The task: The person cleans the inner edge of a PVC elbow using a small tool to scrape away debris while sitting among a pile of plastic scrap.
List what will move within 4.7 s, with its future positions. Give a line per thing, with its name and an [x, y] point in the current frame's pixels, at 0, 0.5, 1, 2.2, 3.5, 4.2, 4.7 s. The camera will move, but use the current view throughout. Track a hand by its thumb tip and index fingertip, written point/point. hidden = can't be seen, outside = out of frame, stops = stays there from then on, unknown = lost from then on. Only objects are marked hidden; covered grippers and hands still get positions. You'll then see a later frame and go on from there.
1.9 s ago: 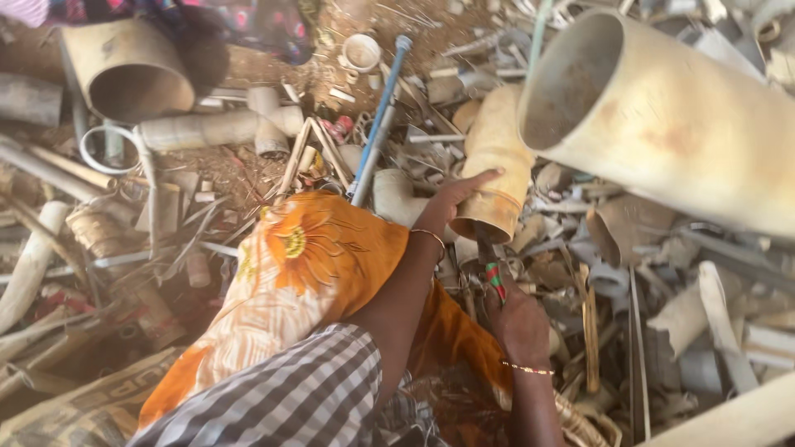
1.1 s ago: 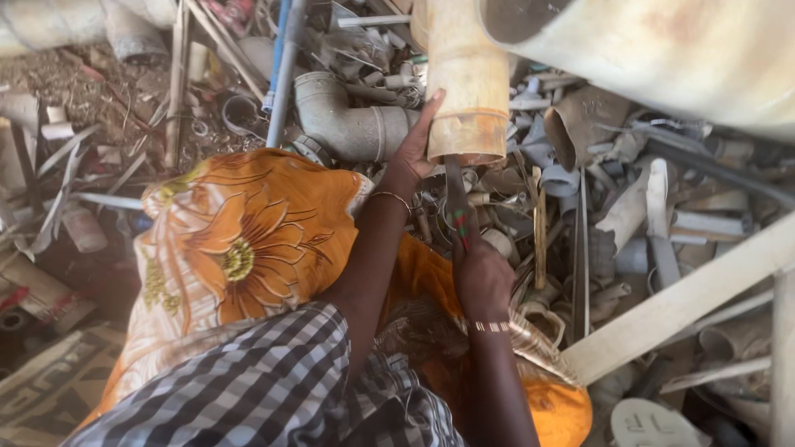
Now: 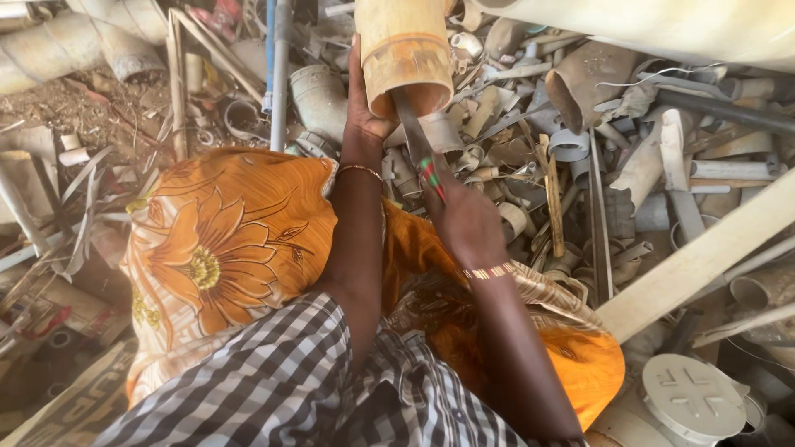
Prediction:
cream curved PVC elbow pipe: [402, 43] [392, 39] [431, 48] [443, 78] [445, 79] [452, 75] [452, 74]
knife with red and green handle: [425, 161] [431, 173] [449, 175] [453, 184] [481, 161] [465, 179] [465, 180]
left hand: [352, 40]/[395, 31] [345, 46]/[389, 36] [390, 45]/[425, 50] [414, 64]/[438, 65] [407, 59]/[430, 63] stops
right hand: [427, 185]/[440, 148] [437, 193]/[445, 161] [456, 192]/[464, 161] [454, 201]/[465, 172] [486, 194]/[501, 162] [482, 203]/[493, 198] [473, 206]/[490, 202]

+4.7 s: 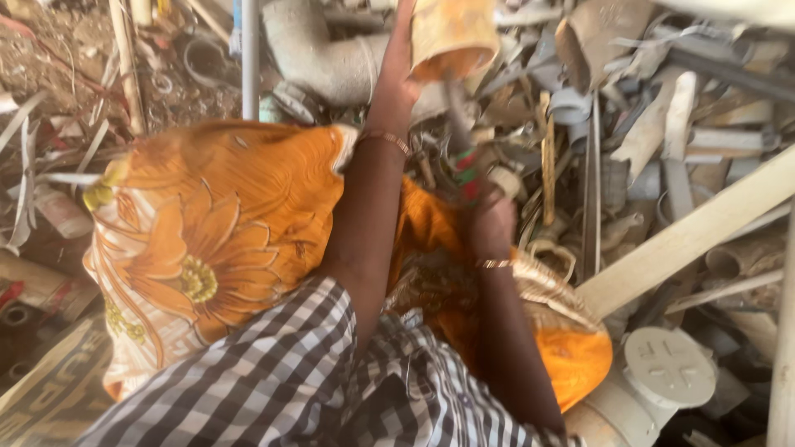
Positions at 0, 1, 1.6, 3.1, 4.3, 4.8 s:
cream curved PVC elbow pipe: [453, 27] outside [434, 1] [433, 9] [427, 11] [412, 8]
knife with red and green handle: [462, 151] [449, 152] [439, 151] [453, 161] [450, 156] [441, 154]
left hand: [406, 2]/[431, 8] [397, 6]/[426, 7] [400, 5]/[426, 2] [398, 5]/[425, 4] [390, 3]/[419, 1] [368, 19]/[406, 12]
right hand: [469, 181]/[486, 175] [454, 192]/[476, 183] [443, 186]/[464, 164] [455, 197]/[475, 156] [451, 194]/[472, 151] [443, 189]/[459, 148]

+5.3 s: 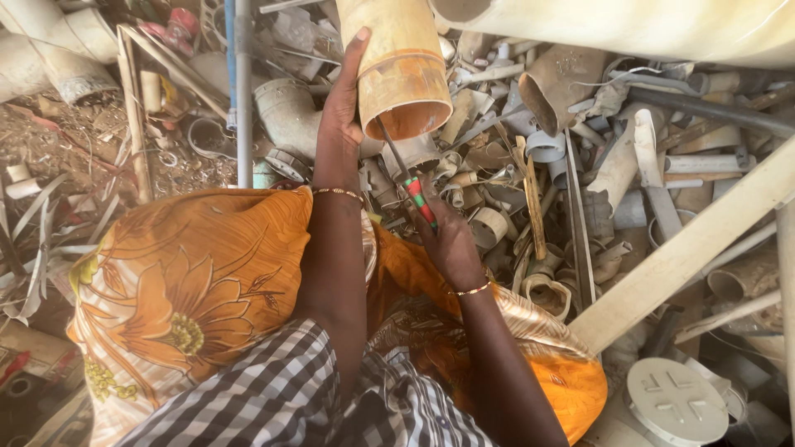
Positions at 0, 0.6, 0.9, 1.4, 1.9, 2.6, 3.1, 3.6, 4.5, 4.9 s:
cream curved PVC elbow pipe: [394, 52] [440, 70] [475, 85] [475, 105] [462, 73] [455, 73] [478, 111] [491, 117] [481, 135] [482, 114]
knife with red and green handle: [409, 180] [418, 193] [432, 195] [445, 193] [423, 199] [429, 196] [435, 203] [423, 212] [454, 216] [458, 223]
left hand: [361, 39]/[387, 40] [440, 83]/[393, 70] [461, 126]/[431, 114] [432, 94]/[404, 112] [467, 152]/[432, 92] [459, 158]/[431, 101] [467, 159]/[446, 145] [462, 176]/[447, 150] [491, 167]/[467, 117] [500, 126]/[476, 106]
right hand: [413, 216]/[423, 179] [413, 230]/[432, 194] [420, 219]/[443, 188] [435, 219]/[446, 191] [412, 220]/[429, 194] [421, 215]/[435, 187] [412, 244]/[425, 227] [397, 248]/[410, 232] [423, 243]/[451, 224] [454, 245]/[458, 229]

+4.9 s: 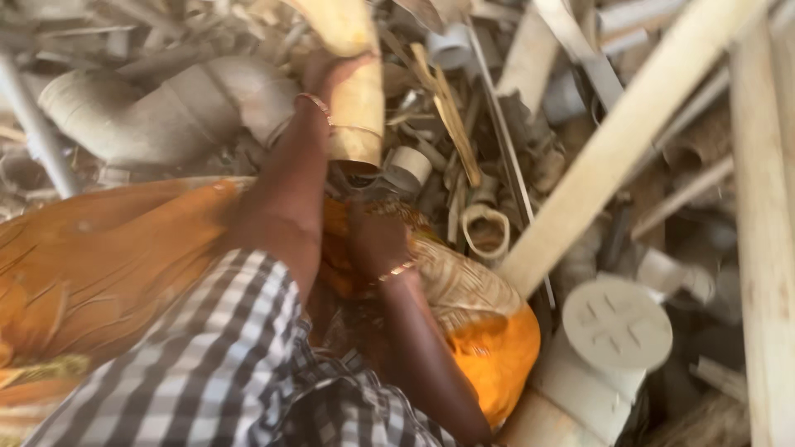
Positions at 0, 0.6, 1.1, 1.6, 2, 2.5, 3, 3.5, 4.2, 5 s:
cream curved PVC elbow pipe: [352, 50] [248, 20] outside outside [120, 11] [123, 53] [97, 56] [169, 45] [302, 62] [310, 43]
knife with red and green handle: [350, 197] [355, 212] [357, 185] [344, 160] [332, 178] [314, 167] [307, 165] [355, 171] [415, 139] [558, 108]
left hand: [373, 59]/[345, 41] [266, 45]/[231, 31] [143, 64]/[24, 9] [189, 85]/[66, 24] [185, 74]/[165, 55] [146, 70]/[73, 24] [135, 95]/[66, 44] [81, 23]/outside [319, 50]/[258, 25] [420, 141]/[449, 112]
right hand: [358, 221]/[359, 199] [365, 236]/[359, 202] [369, 209]/[363, 172] [346, 188]/[343, 155] [331, 205]/[331, 169] [324, 196]/[325, 159] [319, 194]/[320, 157] [360, 199]/[365, 165] [417, 183]/[424, 150] [534, 156]/[562, 127]

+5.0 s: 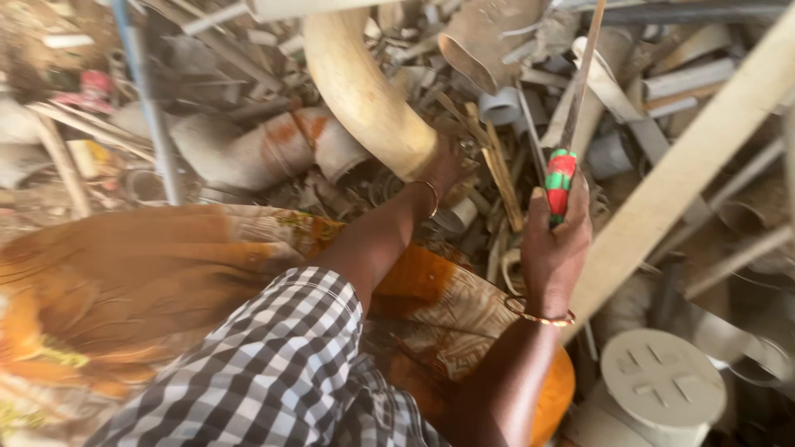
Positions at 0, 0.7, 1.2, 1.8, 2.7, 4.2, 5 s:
cream curved PVC elbow pipe: [354, 89] [276, 87] [222, 95] [217, 99] [215, 94] [181, 67] [196, 58]
knife with red and green handle: [565, 149] [444, 178] [441, 220] [404, 260] [500, 207] [247, 127] [237, 156]
left hand: [447, 184]/[477, 159] [336, 174]/[326, 78] [280, 173]/[292, 132] [291, 177]/[252, 132] [285, 170]/[237, 120] [188, 107]/[228, 90] [187, 100]/[237, 85]
right hand: [539, 194]/[570, 168] [451, 216]/[453, 199] [444, 251]/[450, 233] [424, 284]/[437, 275] [489, 228]/[500, 235] [270, 162]/[275, 149] [262, 176]/[261, 153]

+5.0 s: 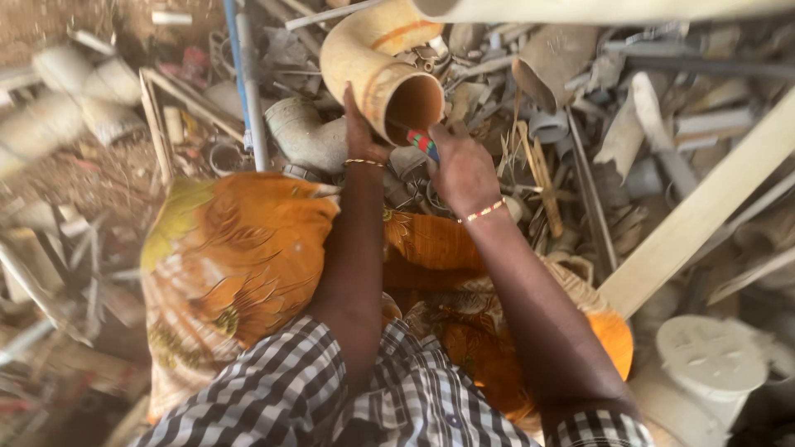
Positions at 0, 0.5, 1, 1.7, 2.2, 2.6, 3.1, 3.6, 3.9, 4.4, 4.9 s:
knife with red and green handle: [415, 137] [400, 135] [393, 98] [391, 102] [404, 134] [411, 138] [403, 139] [400, 143] [404, 148] [412, 159] [389, 147]
left hand: [341, 87]/[374, 80] [322, 86]/[362, 77] [329, 85]/[368, 78] [335, 85]/[372, 83] [335, 92]/[365, 85] [336, 98]/[360, 90] [334, 97]/[361, 89] [335, 99]/[362, 88] [336, 101]/[362, 91] [332, 104]/[360, 96] [329, 102]/[358, 91]
right hand: [433, 157]/[437, 137] [418, 156]/[417, 130] [410, 134]/[397, 105] [399, 130]/[394, 114] [432, 150]/[424, 130] [448, 160]/[419, 135] [438, 172]/[412, 137] [434, 177]/[413, 146] [439, 174]/[414, 151] [444, 176]/[420, 158] [420, 173]/[398, 148]

